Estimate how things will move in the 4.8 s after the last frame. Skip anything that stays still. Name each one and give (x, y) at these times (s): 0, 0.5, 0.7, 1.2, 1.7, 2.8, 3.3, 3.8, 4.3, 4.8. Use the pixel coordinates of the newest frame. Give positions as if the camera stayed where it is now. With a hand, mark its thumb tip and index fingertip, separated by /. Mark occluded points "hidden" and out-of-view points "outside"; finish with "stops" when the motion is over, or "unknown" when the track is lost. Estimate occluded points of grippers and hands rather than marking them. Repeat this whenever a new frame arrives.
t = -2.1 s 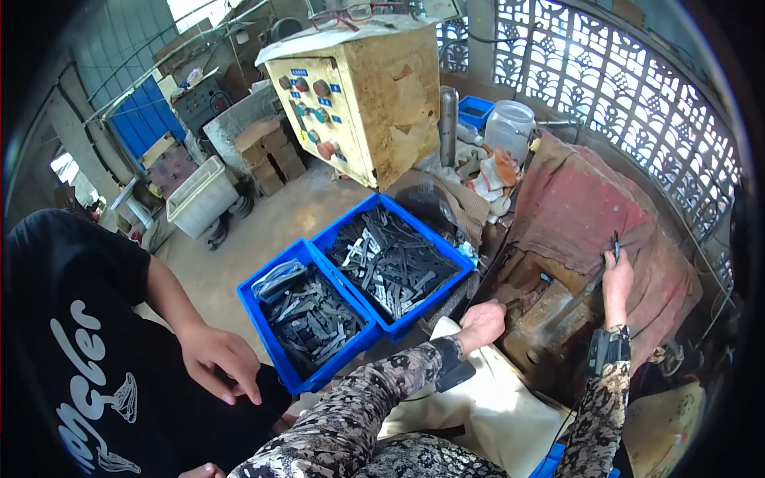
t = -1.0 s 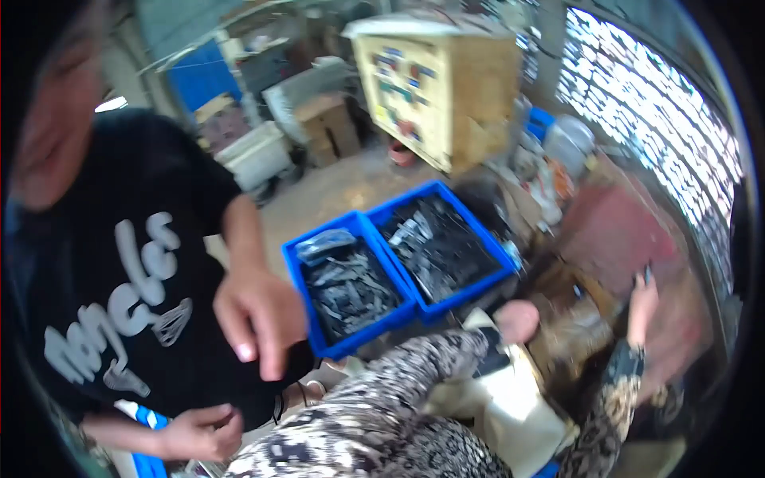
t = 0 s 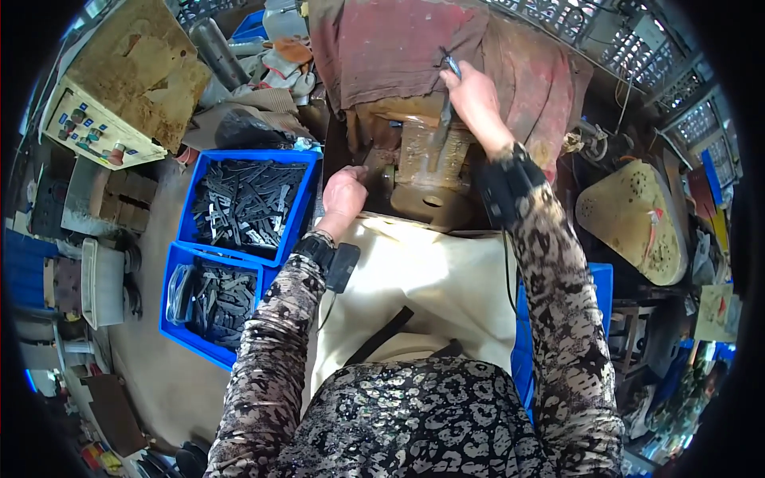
rusty pivoting clamp with lever handle: (438, 146) (442, 205) (441, 214) (449, 219) (449, 219) (449, 219) (440, 212) (435, 215) (434, 180) (437, 140)
bunch of dark metal blades: (454, 68) (436, 254) (428, 278) (486, 212) (463, 174) (468, 191) (434, 284) (430, 287) (458, 191) (453, 60)
dark metal strip: (365, 159) (395, 146) (392, 157) (404, 151) (416, 167) (394, 152) (416, 176) (419, 181) hidden hidden
left hand: (356, 181)/(365, 172) (378, 171)/(391, 161) (379, 175)/(384, 173) (383, 174)/(382, 175) (423, 191)/(417, 195) (381, 167)/(391, 158) (395, 173)/(406, 171) (387, 181)/(409, 176) (357, 176)/(366, 158) (368, 177)/(367, 175)
right hand: (443, 74)/(457, 75) (439, 260)/(441, 245) (436, 285)/(433, 269) (468, 229)/(464, 226) (449, 171)/(448, 164) (460, 211)/(453, 200) (425, 295)/(425, 276) (423, 294)/(423, 275) (436, 198)/(445, 179) (437, 65)/(444, 67)

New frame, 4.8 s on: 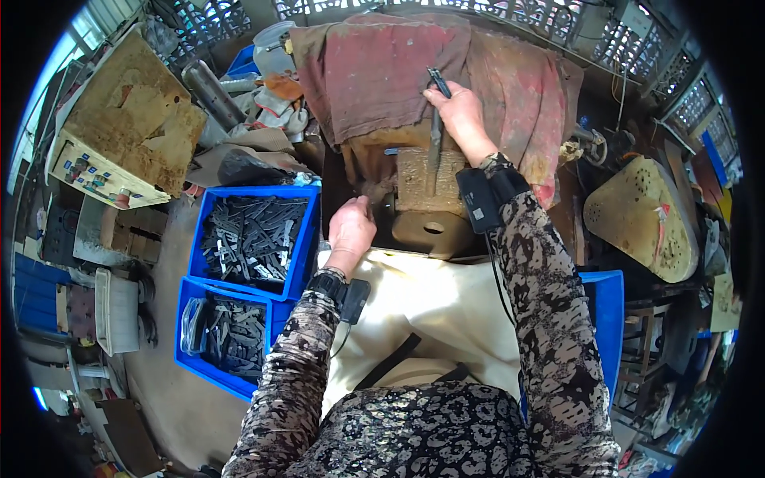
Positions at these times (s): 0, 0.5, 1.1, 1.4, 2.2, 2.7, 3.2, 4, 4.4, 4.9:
bunch of dark metal blades: (440, 84) (456, 117) (465, 204) (456, 215) (459, 211) (462, 207) (465, 208) (464, 205) (472, 203) (463, 205)
left hand: (368, 210)/(368, 208) (367, 210)/(366, 208) (369, 212)/(368, 204) (365, 210)/(364, 212) (368, 211)/(369, 205) (367, 213)/(369, 212) (371, 210)/(372, 212) (234, 281)/(234, 273) (251, 318)/(249, 308) (236, 322)/(233, 317)
right hand: (424, 92)/(432, 92) (443, 128)/(439, 123) (463, 216)/(457, 207) (459, 232)/(453, 226) (461, 224)/(462, 225) (459, 220)/(462, 222) (461, 217)/(467, 221) (462, 216)/(470, 220) (468, 215)/(474, 218) (461, 217)/(466, 220)

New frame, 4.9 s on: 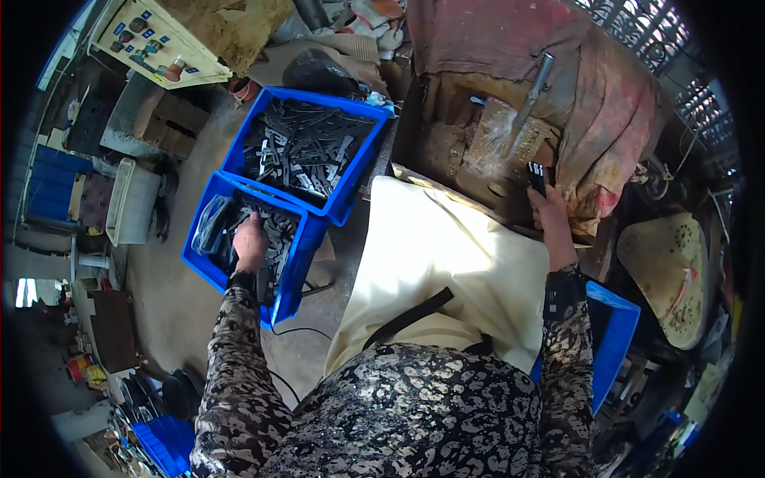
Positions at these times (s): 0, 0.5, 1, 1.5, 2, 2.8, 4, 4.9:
rusty pivoting clamp with lever handle: (514, 134) (514, 134) (514, 134) (517, 130) (518, 130) (519, 132) (509, 207) (517, 229)
bunch of dark metal blades: (537, 180) (540, 184) (552, 159) (560, 55) (550, 48) (550, 49) (514, 264) (539, 219)
dark metal strip: hidden (247, 242) (252, 200) (488, 131) (474, 145) (467, 128) (475, 135) hidden
left hand: (262, 227)/(261, 221) (256, 260)/(254, 255) (252, 222)/(254, 212) (454, 161)/(480, 143) (450, 169)/(464, 158) (463, 160)/(471, 147) (460, 161)/(458, 163) (441, 156)/(432, 152)
right hand: (531, 191)/(534, 196) (535, 197)/(531, 189) (543, 166)/(543, 166) (550, 55)/(560, 55) (540, 55)/(549, 56) (541, 57)/(548, 58) (499, 268)/(501, 255) (526, 222)/(530, 214)

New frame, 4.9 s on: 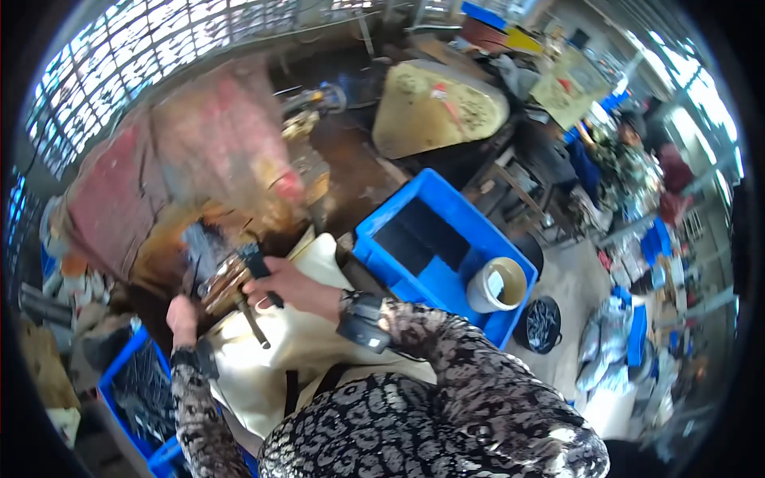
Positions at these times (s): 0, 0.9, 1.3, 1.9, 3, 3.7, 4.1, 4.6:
bunch of dark metal blades: (258, 269) (274, 222) (276, 199) (241, 233) (240, 216) (234, 222) (256, 224) (247, 224)
dark metal strip: hidden (177, 230) (201, 229) (210, 237) (174, 278) hidden hidden hidden
left hand: (197, 301)/(192, 305) (181, 259)/(184, 272) (205, 260)/(203, 272) (219, 270)/(219, 283) (178, 304)/(172, 283) (202, 293)/(207, 281) (195, 296)/(205, 280) (181, 318)/(177, 300)
right hand: (253, 284)/(251, 273) (255, 236)/(264, 221) (256, 217)/(252, 224) (231, 238)/(228, 227) (237, 239)/(239, 234) (254, 252)/(258, 252) (251, 241)/(257, 238) (256, 232)/(259, 234)

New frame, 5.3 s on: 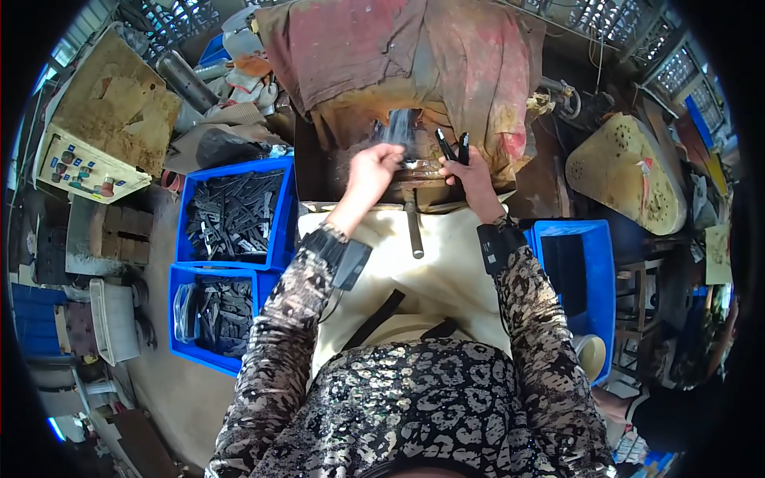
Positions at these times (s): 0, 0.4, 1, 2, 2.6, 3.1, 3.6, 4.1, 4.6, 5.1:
rusty pivoting clamp with lever handle: (409, 197) (409, 197) (409, 197) (409, 197) (409, 197) (409, 197) (409, 197) (420, 200) (413, 165) (405, 131)
bunch of dark metal blades: (454, 151) (451, 153) (446, 156) (471, 148) (463, 149) (463, 154) (465, 153) (412, 269) (406, 152) (397, 48)
dark metal strip: hidden hidden hidden hidden hidden hidden (243, 184) (345, 159) stops
left hand: (393, 159)/(397, 151) (437, 148)/(433, 151) (414, 145)/(410, 141) (250, 224)/(250, 219) (234, 215)/(234, 205) (231, 219)/(232, 213) (243, 210)/(239, 186) (330, 176)/(341, 161) (323, 184)/(327, 177) (335, 185)/(340, 177)
right hand: (446, 160)/(448, 155) (444, 161)/(441, 155) (444, 170)/(442, 172) (463, 159)/(464, 156) (454, 164)/(456, 161) (453, 164)/(455, 162) (451, 164)/(454, 162) (421, 275)/(412, 249) (383, 110)/(388, 107) (390, 60)/(398, 51)

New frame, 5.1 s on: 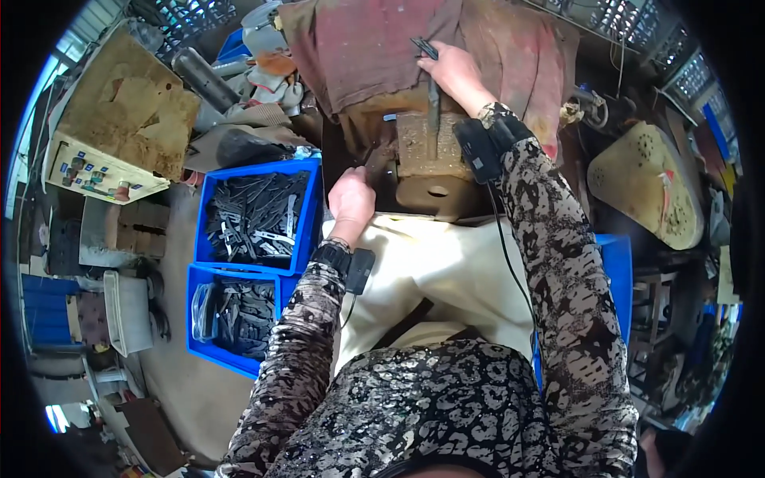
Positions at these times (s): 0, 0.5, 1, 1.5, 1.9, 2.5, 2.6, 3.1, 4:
bunch of dark metal blades: (426, 49) (442, 57) (489, 166) (488, 167) (492, 157) (460, 167) (460, 166) (566, 219) (556, 335)
dark metal strip: (368, 160) (369, 160) (366, 167) (364, 166) (367, 170) (469, 146) (463, 141) (435, 143) (375, 140)
left hand: (360, 186)/(365, 178) (366, 188)/(371, 178) (361, 190)/(367, 178) (361, 186)/(366, 174) (353, 181)/(362, 168) (452, 165)/(462, 157) (450, 160)/(460, 153) (424, 151)/(428, 138) (369, 164)/(377, 153)
right hand: (419, 62)/(426, 52) (432, 70)/(444, 57) (482, 179)/(487, 182) (482, 183)/(488, 187) (483, 167)/(485, 171) (454, 190)/(451, 196) (461, 188)/(458, 193) (572, 246)/(566, 250) (555, 331)/(558, 336)

